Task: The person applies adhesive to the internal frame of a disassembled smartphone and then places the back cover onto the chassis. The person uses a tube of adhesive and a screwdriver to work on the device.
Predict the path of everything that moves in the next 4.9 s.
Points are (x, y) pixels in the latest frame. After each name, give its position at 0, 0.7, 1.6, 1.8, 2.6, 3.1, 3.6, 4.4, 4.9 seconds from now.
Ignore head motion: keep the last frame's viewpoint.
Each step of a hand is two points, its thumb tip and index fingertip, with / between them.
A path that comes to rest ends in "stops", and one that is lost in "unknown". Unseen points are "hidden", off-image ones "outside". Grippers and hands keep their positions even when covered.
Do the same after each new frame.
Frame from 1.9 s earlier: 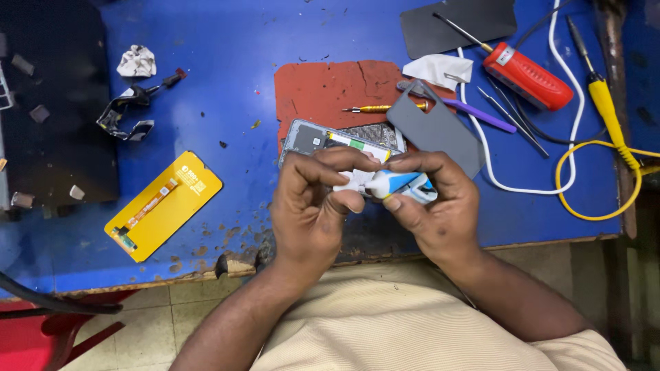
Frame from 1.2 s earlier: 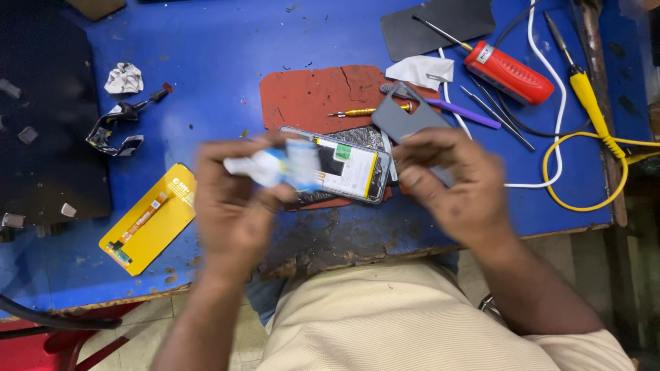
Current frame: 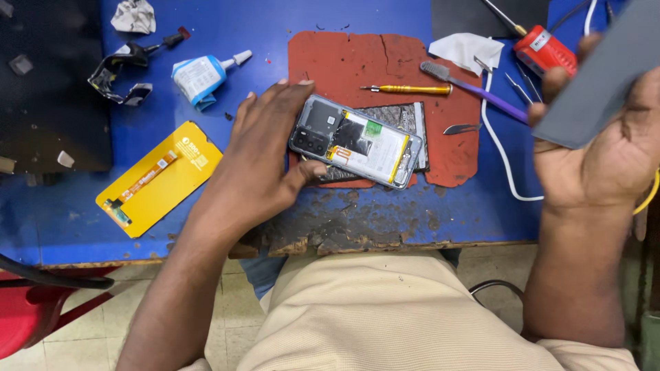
smartphone chassis: (355, 142) (349, 145) (335, 148) (335, 148) (342, 151) (359, 151) (371, 148) (373, 145) (353, 151)
blue phone back cover with grey inside: (606, 74) (352, 141) (342, 145) (341, 145) (347, 148) (360, 150) (370, 148) (364, 152) (357, 150)
left hand: (322, 165)/(305, 86) (274, 145)/(267, 111) (303, 170)/(310, 143) (302, 171)/(310, 143) (327, 174)/(318, 154) (331, 171)/(324, 149) (371, 185)/(375, 146) (363, 185)/(378, 145) (369, 187)/(375, 164)
right hand: outside/(612, 73) (375, 192)/(350, 154) (363, 195)/(338, 160) (362, 194)/(335, 159) (384, 189)/(355, 175) (409, 195)/(394, 179) (411, 200)/(393, 184) (502, 110)/(504, 100) (293, 26)/(285, 10)

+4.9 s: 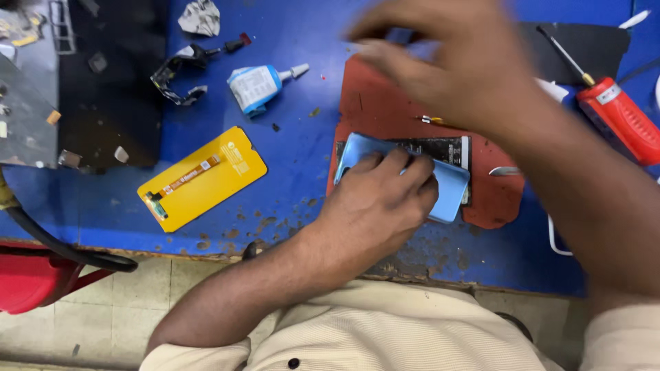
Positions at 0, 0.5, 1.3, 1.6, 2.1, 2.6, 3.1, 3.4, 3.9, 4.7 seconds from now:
smartphone chassis: (404, 177) (402, 173) (405, 180) (405, 179) (408, 175) (402, 177) (401, 177) (402, 175) (434, 190) (447, 191)
blue phone back cover with grey inside: (404, 175) (402, 171) (405, 178) (405, 177) (408, 173) (403, 175) (402, 175) (402, 174) (437, 190) (451, 192)
crumpled stained tissue: (200, 18) (274, 66) (392, 142) (430, 153) (478, 190) (471, 176) (461, 205) (451, 217) (413, 216) (485, 161)
left hand: (410, 213)/(419, 191) (403, 214)/(415, 169) (407, 217)/(424, 172) (406, 213)/(423, 175) (405, 207)/(426, 174) (411, 202)/(449, 169) (415, 202)/(447, 169) (418, 199)/(443, 171) (419, 185)/(436, 178) (439, 159)/(457, 159)

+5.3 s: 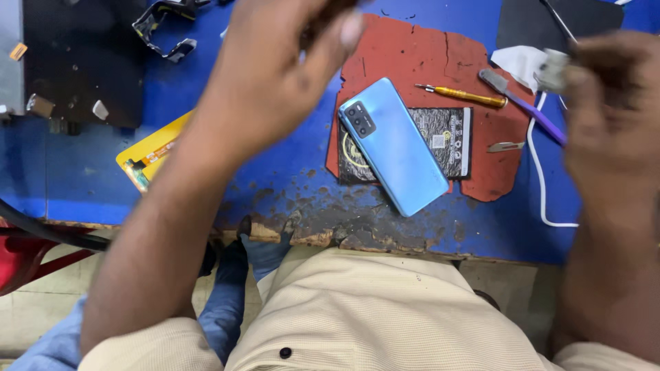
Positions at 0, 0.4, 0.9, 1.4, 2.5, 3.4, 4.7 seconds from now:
smartphone chassis: (393, 146) (392, 143) (384, 143) (378, 148) (415, 62) (433, 46) (404, 135)
blue phone back cover with grey inside: (393, 146) (392, 143) (384, 143) (378, 148) hidden (431, 42) hidden
crumpled stained tissue: (554, 71) (546, 109) (506, 74) stops
grey-backed phone display panel: hidden hidden hidden hidden (427, 53) (456, 45) (535, 142)
left hand: (344, 46)/(340, 29) (366, 115)/(360, 55) (371, 121)/(368, 45) (360, 120)/(347, 43) (417, 46)/(414, 14) (446, 158)/outside (358, 178)/(366, 91)
right hand: (576, 83)/(570, 68) (587, 135)/(571, 123) (387, 221)/(398, 166) (373, 214)/(380, 163) (438, 108)/(472, 40) (427, 143)/(463, 63) (598, 168)/(632, 116)

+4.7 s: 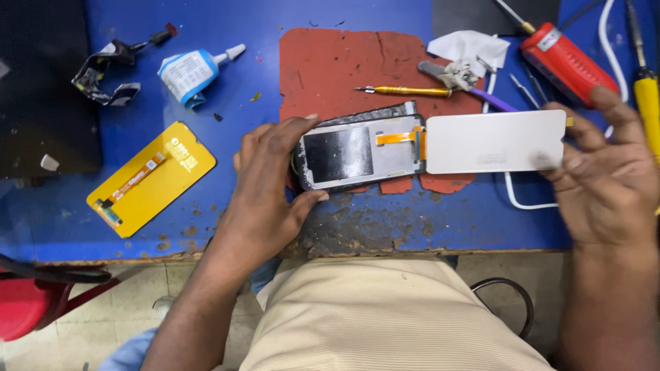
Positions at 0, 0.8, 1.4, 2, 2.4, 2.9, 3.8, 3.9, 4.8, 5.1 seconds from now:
grey-backed phone display panel: (495, 142) (475, 139) stops
left hand: (325, 200)/(311, 119) (219, 182)/(234, 177) (232, 172)/(229, 167) (250, 168)/(246, 154) (322, 189)/(316, 184) (329, 195)/(327, 194) (326, 192)/(317, 186) stops
right hand: (567, 158)/(597, 100) (536, 56)/(531, 52) (301, 86)/(291, 72) (300, 98)/(304, 84) (332, 188)/(327, 173) (351, 197)/(345, 180) (355, 179)/(349, 170) (355, 180)/(349, 171) (353, 183)/(350, 177) (353, 182)/(348, 176)

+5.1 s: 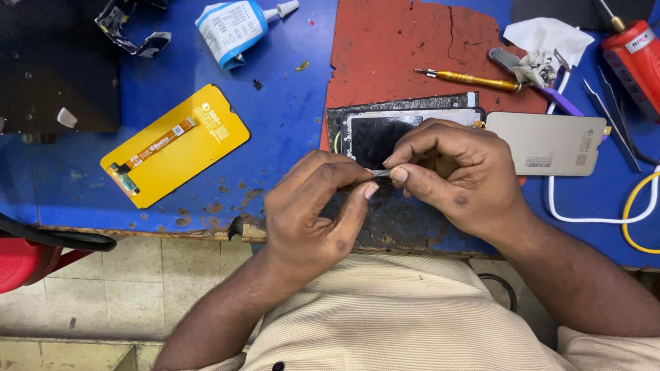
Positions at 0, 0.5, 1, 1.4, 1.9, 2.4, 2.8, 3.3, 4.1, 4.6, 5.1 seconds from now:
tiny dark speaker mesh strip: (379, 174) (377, 174) (375, 175) (376, 174) (387, 152) hidden hidden hidden hidden hidden hidden
left hand: (370, 183)/(363, 179) (367, 185)/(361, 179) (363, 184)/(359, 179) (365, 187)/(359, 178) (358, 182)/(353, 181) (354, 186)/(348, 182) (326, 190)/(321, 184) (337, 203)/(339, 177) (341, 207)/(339, 174) (337, 210)/(339, 172) (339, 206)/(341, 169)
right hand: (401, 173)/(395, 165) (397, 175)/(395, 168) (397, 177)/(394, 169) (394, 176)/(392, 169) (401, 166)/(395, 150) (385, 172)/(383, 160) (384, 143)/(380, 136) (366, 143)/(354, 129) (370, 147)/(334, 144) (374, 146)/(338, 146) (371, 150)/(339, 146)

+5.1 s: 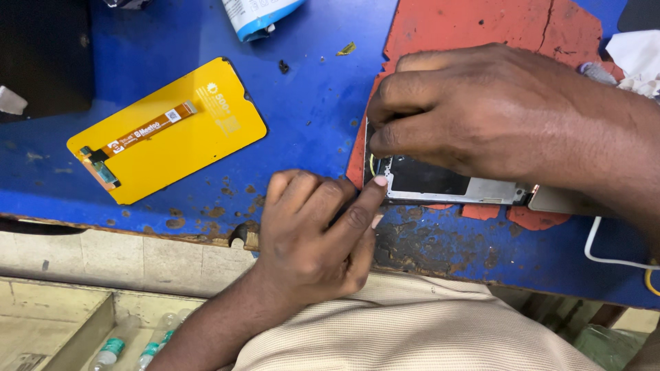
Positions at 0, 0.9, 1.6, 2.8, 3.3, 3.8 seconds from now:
right hand: (418, 157)/(380, 144) (457, 208)/(398, 154) (453, 175)/(405, 146) (451, 204)/(396, 148) (457, 210)/(398, 155) (461, 199)/(396, 154)

